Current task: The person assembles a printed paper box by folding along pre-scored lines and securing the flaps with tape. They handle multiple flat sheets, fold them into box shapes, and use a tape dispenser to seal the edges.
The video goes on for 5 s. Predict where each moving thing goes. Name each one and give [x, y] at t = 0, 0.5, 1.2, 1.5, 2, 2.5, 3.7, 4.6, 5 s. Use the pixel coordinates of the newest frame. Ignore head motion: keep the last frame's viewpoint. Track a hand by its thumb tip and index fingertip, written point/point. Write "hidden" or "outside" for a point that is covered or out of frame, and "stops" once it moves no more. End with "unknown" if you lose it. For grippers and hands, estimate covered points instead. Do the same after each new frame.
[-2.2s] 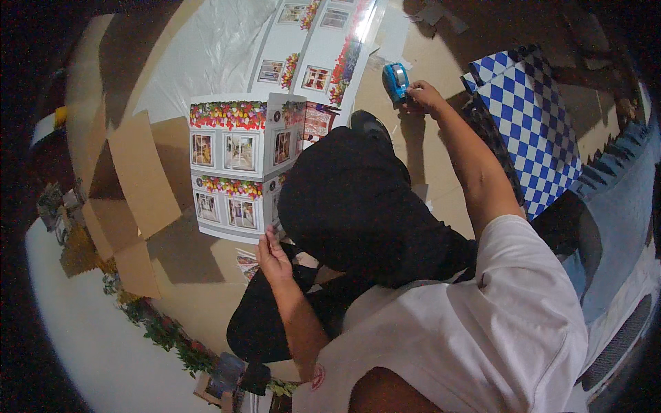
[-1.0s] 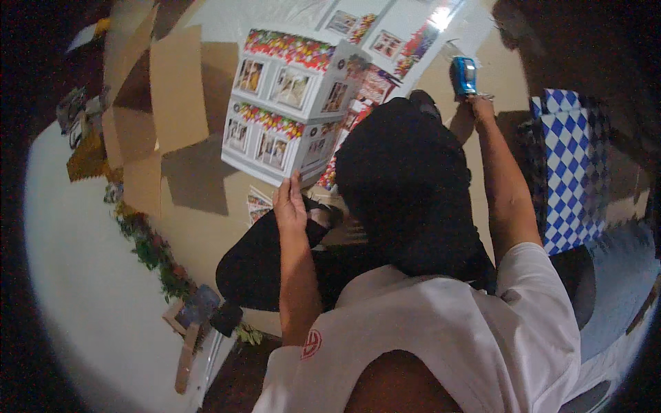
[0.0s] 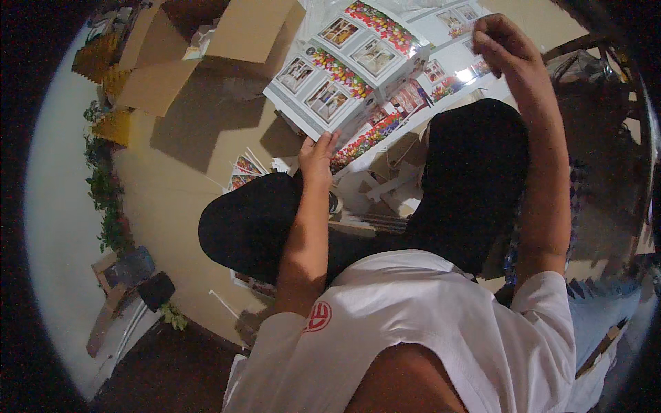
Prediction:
right hand: [473, 39]/[471, 39] [384, 92]/[388, 94] [384, 87]/[390, 88] [384, 89]/[393, 90] [380, 90]/[396, 95] [382, 97]/[394, 95] [353, 129]/[355, 129] [342, 130]/[348, 133] [342, 130]/[348, 134]

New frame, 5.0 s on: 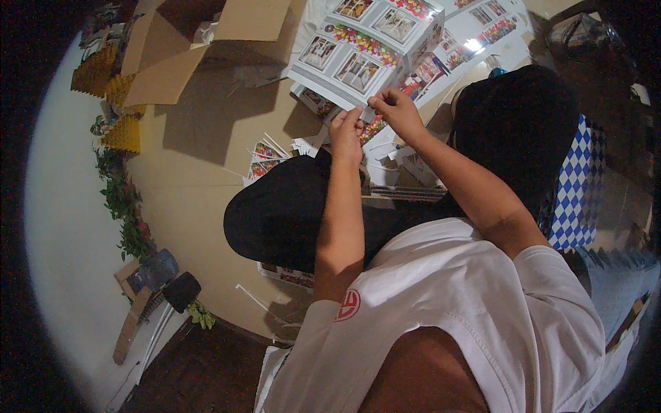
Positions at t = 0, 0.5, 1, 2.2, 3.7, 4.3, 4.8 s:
left hand: [359, 107]/[357, 108] [360, 108]/[357, 105] [360, 109]/[358, 106] [362, 108]/[362, 106] [350, 122]/[348, 119] [344, 119]/[342, 115] [345, 121]/[345, 121]
right hand: [371, 100]/[376, 104] [370, 102]/[377, 106] [371, 102]/[378, 105] [372, 101]/[377, 104] [500, 98]/[497, 100] [499, 100]/[500, 105] [489, 104]/[493, 107]

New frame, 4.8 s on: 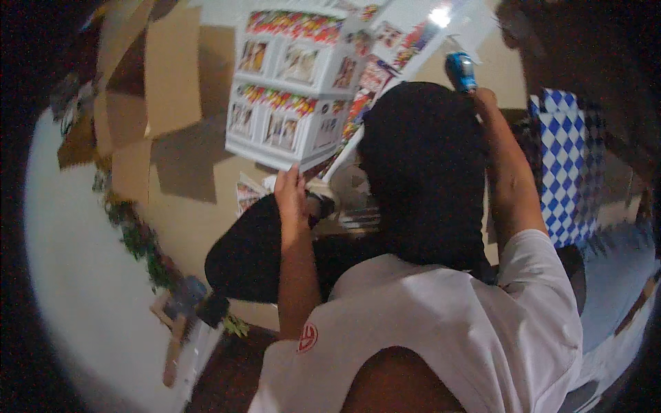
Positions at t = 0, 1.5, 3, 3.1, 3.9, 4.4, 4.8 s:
blue tape dispenser: [461, 72] [463, 72] [449, 81] [442, 81] [441, 84] stops
left hand: [294, 167]/[294, 166] [295, 161]/[295, 156] [298, 157]/[298, 152] [294, 166]/[294, 161] stops
right hand: [464, 95]/[470, 96] [469, 97]/[474, 100] [465, 101]/[467, 103] [459, 103]/[462, 105] [458, 107]/[461, 106] [458, 105]/[461, 103] [454, 106]/[457, 107]

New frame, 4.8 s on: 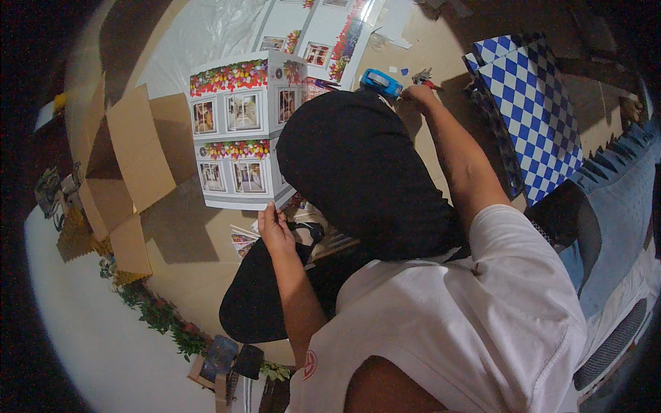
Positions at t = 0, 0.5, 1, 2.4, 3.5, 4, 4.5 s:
printed paper house box: [248, 130] [248, 130] [249, 129] [248, 128] [235, 154] [236, 145] [235, 146]
left hand: [270, 203]/[269, 201] [270, 202]/[271, 201] [272, 200]/[271, 200] [276, 198]/[272, 191] [277, 188]/[277, 180] stops
right hand: [402, 97]/[405, 97] [404, 96]/[408, 95] [405, 101]/[405, 97] [417, 93]/[419, 92] [281, 188]/[268, 169] [285, 185]/[271, 164] [281, 188]/[267, 152]

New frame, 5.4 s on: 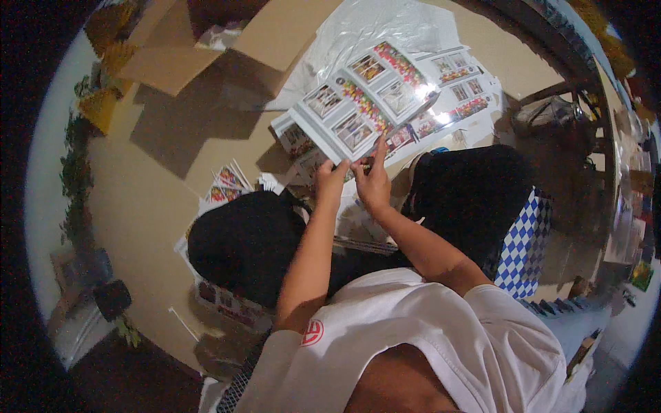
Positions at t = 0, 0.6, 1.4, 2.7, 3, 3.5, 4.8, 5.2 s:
printed paper house box: [366, 102] [368, 110] [317, 157] [358, 195] [361, 194] [368, 184] [375, 148] [376, 150]
left hand: [345, 161]/[345, 160] [325, 153]/[321, 143] [388, 192]/[380, 176] [375, 127]/[367, 122] [385, 143]/[372, 118] [354, 115]/[339, 106] [314, 144]/[316, 140] [326, 151]/[326, 142]
right hand: [357, 169]/[386, 140] [436, 115]/[454, 114] [403, 150]/[405, 129] [388, 132]/[390, 127] [388, 125]/[389, 125] [406, 103]/[413, 83] [425, 115]/[436, 91] [429, 99]/[436, 75]

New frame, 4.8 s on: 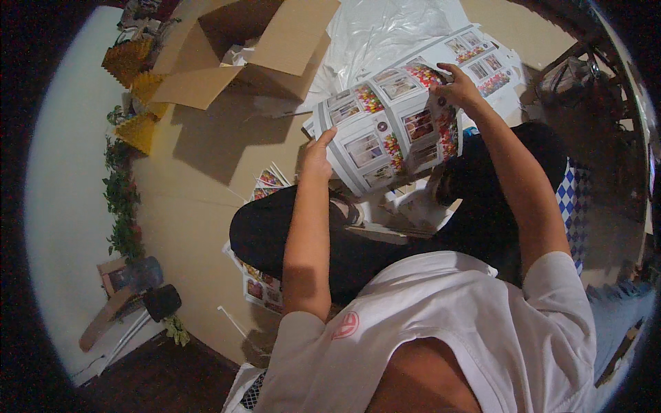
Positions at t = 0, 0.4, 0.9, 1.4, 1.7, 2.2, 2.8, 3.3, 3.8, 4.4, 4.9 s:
printed paper house box: [390, 126] [391, 127] [387, 119] [372, 96] [352, 106] [337, 126] [389, 165] [392, 161] [391, 156] stops
left hand: [334, 128]/[338, 126] [344, 132]/[345, 126] [339, 134]/[336, 124] [337, 137]/[331, 127] [345, 144]/[339, 140] [384, 173]/[379, 164] [366, 144]/[363, 126] [364, 127]/[365, 117] [367, 132]/[367, 121] [370, 131]/[373, 121] [377, 147]/[376, 125]
right hand: [432, 89]/[441, 66] [432, 73]/[436, 50] [452, 76]/[447, 56] [455, 86]/[450, 74] [434, 116]/[429, 107] [411, 132]/[415, 118] [403, 125]/[407, 121] [401, 116]/[401, 113] [403, 115]/[401, 114] stops

